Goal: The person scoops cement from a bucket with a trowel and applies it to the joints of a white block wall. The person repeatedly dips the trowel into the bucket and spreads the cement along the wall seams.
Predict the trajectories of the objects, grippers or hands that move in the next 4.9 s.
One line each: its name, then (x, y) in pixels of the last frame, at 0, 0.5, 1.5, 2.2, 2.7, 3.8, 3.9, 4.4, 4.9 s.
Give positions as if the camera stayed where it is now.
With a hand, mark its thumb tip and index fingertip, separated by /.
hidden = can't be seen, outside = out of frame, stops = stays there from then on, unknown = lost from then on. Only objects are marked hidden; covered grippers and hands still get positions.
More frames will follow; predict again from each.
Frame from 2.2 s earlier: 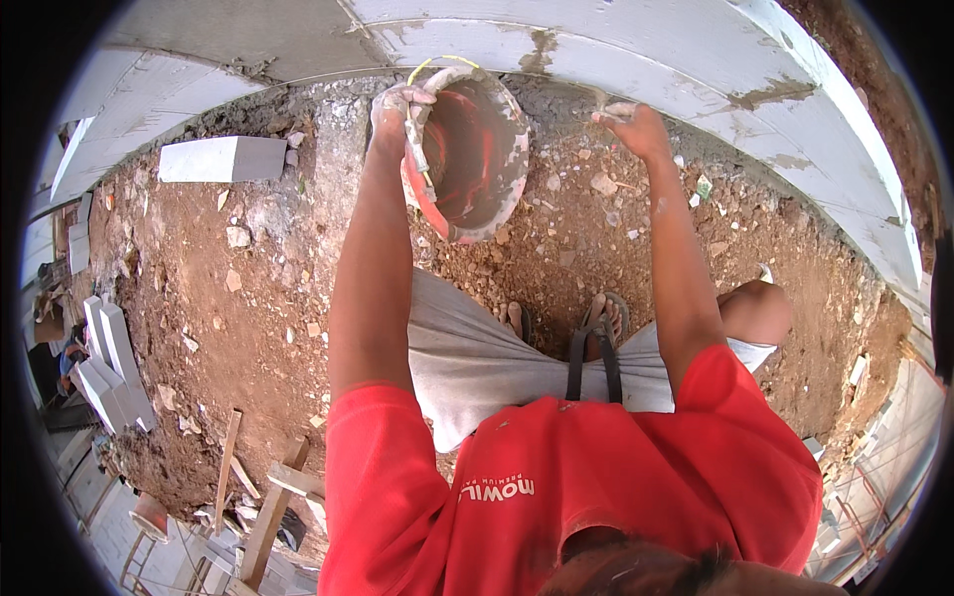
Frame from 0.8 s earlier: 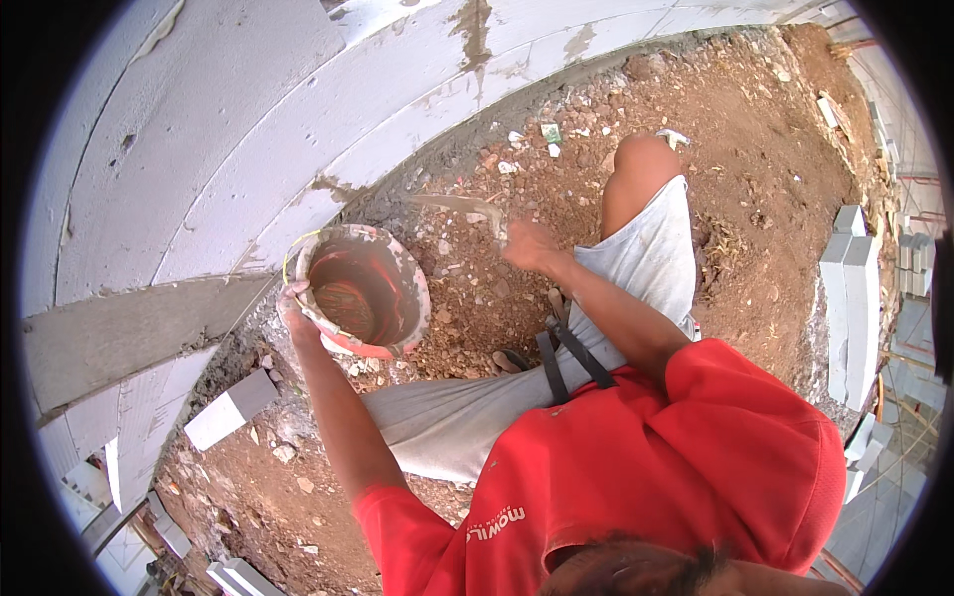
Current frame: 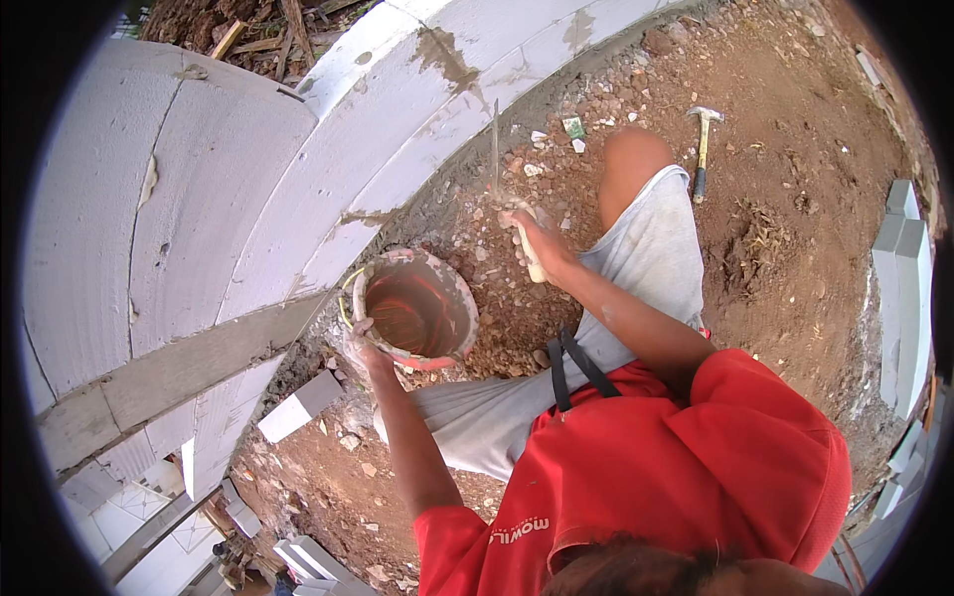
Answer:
trowel with wooden handle: (495, 168) (574, 43) (567, 63) (538, 62) (547, 45) (489, 123) (469, 111) (451, 164) (424, 150)
right hand: (511, 215)/(513, 219) (557, 80)/(558, 90) (551, 89)/(552, 97) (516, 100)/(525, 102) (519, 99)/(526, 102) (466, 151)/(475, 152) (447, 156)/(460, 152) (435, 192)/(445, 192) (405, 189)/(414, 192)

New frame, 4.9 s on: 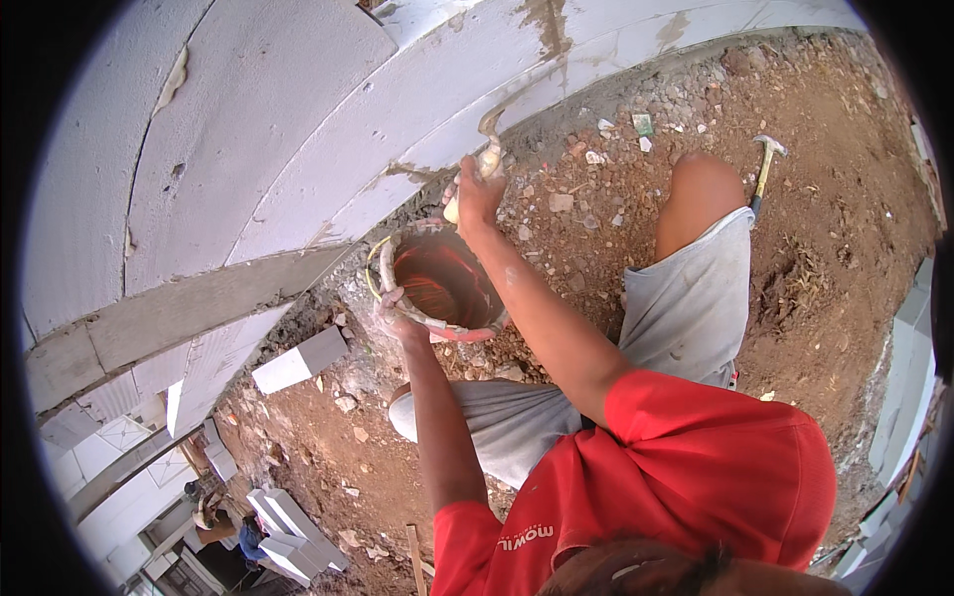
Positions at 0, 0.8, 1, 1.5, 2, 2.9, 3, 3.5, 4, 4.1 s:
red cement bucket with yellow handle: (440, 282) (444, 278) (449, 275) (433, 285) (429, 293) (428, 296) (432, 303) (429, 290) (431, 284) (429, 293)
trowel with wooden handle: (490, 121) (503, 194) (488, 197) (514, 235) (517, 250) (498, 256) (503, 262) (494, 265) (424, 264) (454, 299)
left hand: (399, 292)/(391, 280) (389, 271)/(402, 263) (387, 273)/(397, 261) (386, 273)/(386, 295) (373, 315)/(385, 329) (365, 309)/(373, 312) (366, 301)/(377, 302) (362, 271)/(374, 269) (364, 273)/(375, 269) (367, 278)/(377, 273)
right hand: (461, 159)/(469, 163) (539, 250)/(536, 230) (546, 244)/(541, 224) (559, 261)/(556, 226) (549, 281)/(550, 256) (543, 288)/(537, 267) (543, 281)/(542, 265) (542, 262)/(539, 236) (450, 294)/(458, 282) (471, 301)/(479, 281)

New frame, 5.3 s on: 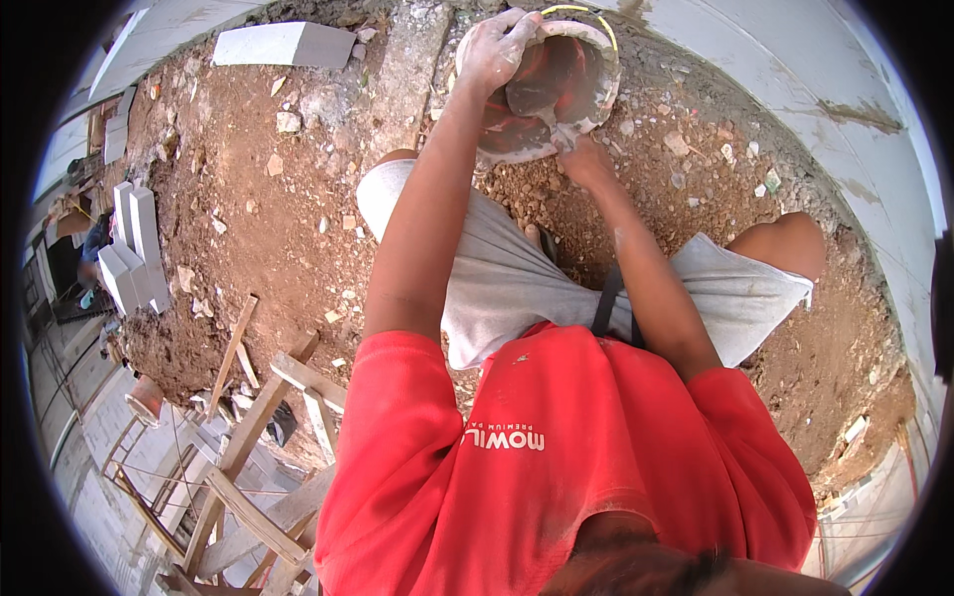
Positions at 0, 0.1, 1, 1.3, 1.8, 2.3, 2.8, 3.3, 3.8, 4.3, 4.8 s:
trowel with wooden handle: (535, 100) (558, 74) (543, 101) (541, 107) (550, 74) (545, 89) (535, 93) (514, 143) (527, 111) (567, 79) (531, 87)
left hand: (541, 18)/(540, 27) (555, 19)/(551, 29) (551, 21)/(550, 32) (553, 20)/(550, 32) (550, 19)/(548, 35) (560, 15)/(556, 31) (549, 20)/(548, 36) (550, 16)/(548, 35) (559, 18)/(556, 37) (560, 22)/(556, 38) (530, 25)/(539, 35)
right hand: (557, 138)/(565, 122) (557, 125)/(565, 109) (557, 136)/(564, 118) (549, 137)/(559, 122) (546, 123)/(560, 106) (542, 124)/(554, 115) (537, 139)/(548, 127) (531, 147)/(542, 132) (537, 143)/(546, 127) (587, 108)/(585, 100) (557, 108)/(564, 103)

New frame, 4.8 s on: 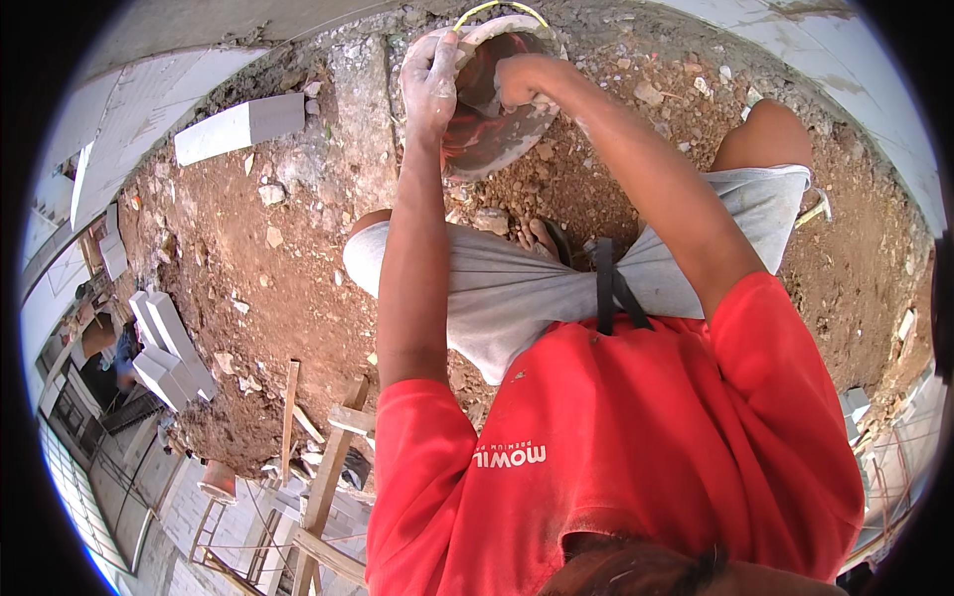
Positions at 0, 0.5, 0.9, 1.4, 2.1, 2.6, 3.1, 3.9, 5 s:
red cement bucket with yellow handle: (489, 98) (491, 93) (482, 94) (462, 88) (477, 66) (492, 69) stops
trowel with wooden handle: (481, 92) (484, 117) (456, 126) (496, 90) outside hidden hidden hidden hidden
left hand: (450, 37)/(464, 42) (430, 43)/(447, 60) (399, 58)/(416, 77) (364, 60)/(382, 69) (402, 13)/(422, 25) outside/(448, 11) stops
right hand: (513, 103)/(519, 95) (523, 116)/(528, 103) (499, 141)/(490, 133) (566, 142)/(536, 124) outside unknown

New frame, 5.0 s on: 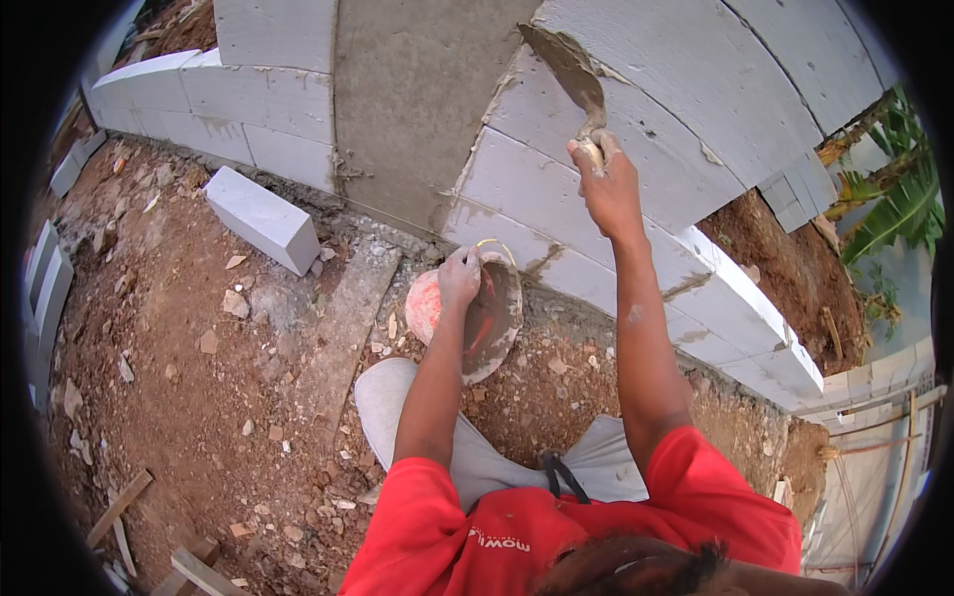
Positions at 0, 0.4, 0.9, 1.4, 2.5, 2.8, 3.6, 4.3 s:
trowel with wooden handle: (583, 86) (600, 97) (649, 125) outside (713, 16) (641, 196) (514, 315) (424, 344)
left hand: (473, 246)/(471, 258) (470, 242)/(467, 257) (472, 242)/(470, 255) (473, 239)/(470, 251) (469, 236)/(466, 244) (468, 243)/(463, 250) (500, 260)/(487, 269) (457, 253)/(456, 270)
right hand: (572, 145)/(581, 150) (567, 146)/(587, 143) (617, 164)/(633, 164) (712, 24)/(710, 46) (741, 46)/(726, 77) (662, 229)/(647, 249) (549, 331)/(544, 319) (439, 371)/(445, 361)

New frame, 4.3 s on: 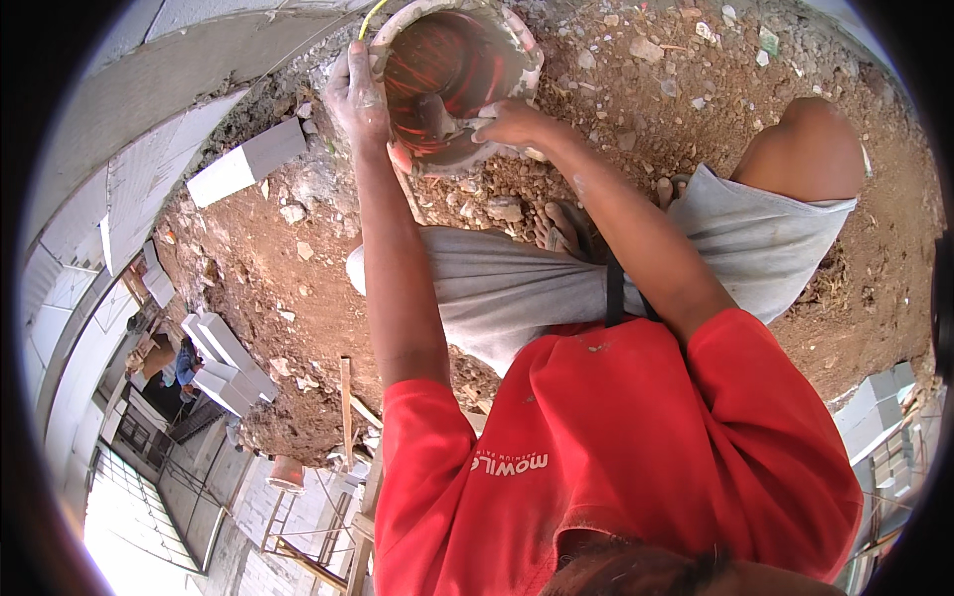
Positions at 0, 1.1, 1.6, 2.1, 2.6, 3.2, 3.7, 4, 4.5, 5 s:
red cement bucket with yellow handle: (452, 82) (445, 66) (464, 48) (467, 44) (472, 50) (470, 42) (476, 41) (467, 48) (464, 49) (445, 84)
trowel with wooden handle: (446, 119) hidden hidden hidden hidden hidden hidden hidden hidden (523, 112)
left hand: (353, 45)/(379, 53) (358, 21)/(379, 30) outside outside outside outside outside outside outside (346, 47)/(368, 46)

